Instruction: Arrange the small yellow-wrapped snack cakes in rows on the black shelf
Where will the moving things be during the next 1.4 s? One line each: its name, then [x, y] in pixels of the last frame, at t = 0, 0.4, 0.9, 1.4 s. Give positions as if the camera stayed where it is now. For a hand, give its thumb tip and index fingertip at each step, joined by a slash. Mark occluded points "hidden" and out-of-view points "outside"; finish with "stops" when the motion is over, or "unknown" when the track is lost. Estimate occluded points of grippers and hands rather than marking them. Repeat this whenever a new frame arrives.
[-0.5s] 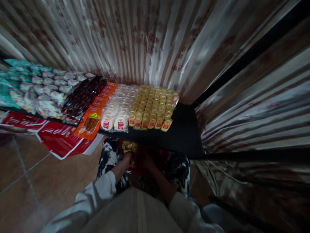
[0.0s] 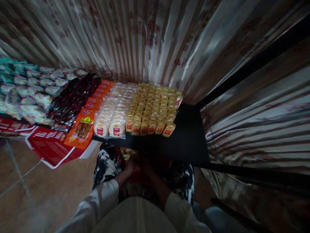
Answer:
yellow-wrapped snack cake: hidden hidden [140, 163] [152, 163]

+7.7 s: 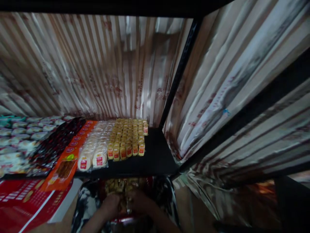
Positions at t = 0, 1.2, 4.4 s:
yellow-wrapped snack cake: hidden [144, 172] [146, 134]
left hand: [121, 210]/[125, 202] [143, 167]/[141, 162] [154, 166]/[152, 159]
right hand: [129, 208]/[124, 202] [146, 173]/[143, 169] [152, 159]/[149, 155]

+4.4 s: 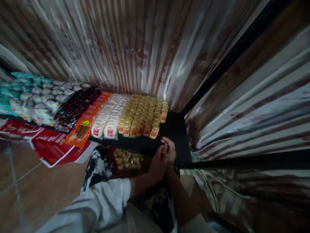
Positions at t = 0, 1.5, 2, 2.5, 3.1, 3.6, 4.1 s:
yellow-wrapped snack cake: hidden hidden [127, 171] [125, 169] [134, 167] [147, 157] [166, 143]
right hand: [165, 145]/[162, 140] [133, 162]/[130, 160] [132, 167]/[129, 164] [131, 165]/[129, 166] [138, 168]/[136, 166] [150, 165]/[149, 156] [168, 148]/[166, 144]

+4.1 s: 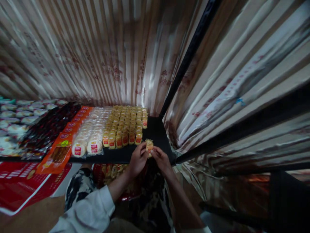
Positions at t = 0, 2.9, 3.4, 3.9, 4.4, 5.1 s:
yellow-wrapped snack cake: [149, 146] [145, 127] stops
yellow-wrapped snack cake: hidden hidden hidden hidden [120, 175] [128, 178]
right hand: [151, 150]/[150, 147] [125, 170]/[121, 172] [127, 169]/[126, 168] [126, 170]/[125, 167] [120, 178]/[122, 169] [130, 181]/[127, 172]

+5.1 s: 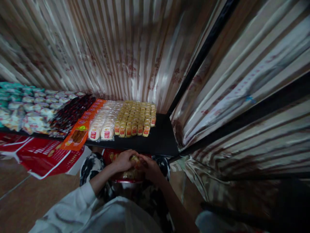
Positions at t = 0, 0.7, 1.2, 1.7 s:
yellow-wrapped snack cake: [137, 161] [158, 129] [154, 124] [153, 123]
left hand: [134, 161]/[140, 157] [160, 139]/[159, 133] [159, 134]/[155, 128] [157, 132]/[154, 128]
right hand: [139, 163]/[136, 156] [159, 130]/[159, 129] [155, 125]/[156, 123] [155, 125]/[155, 122]

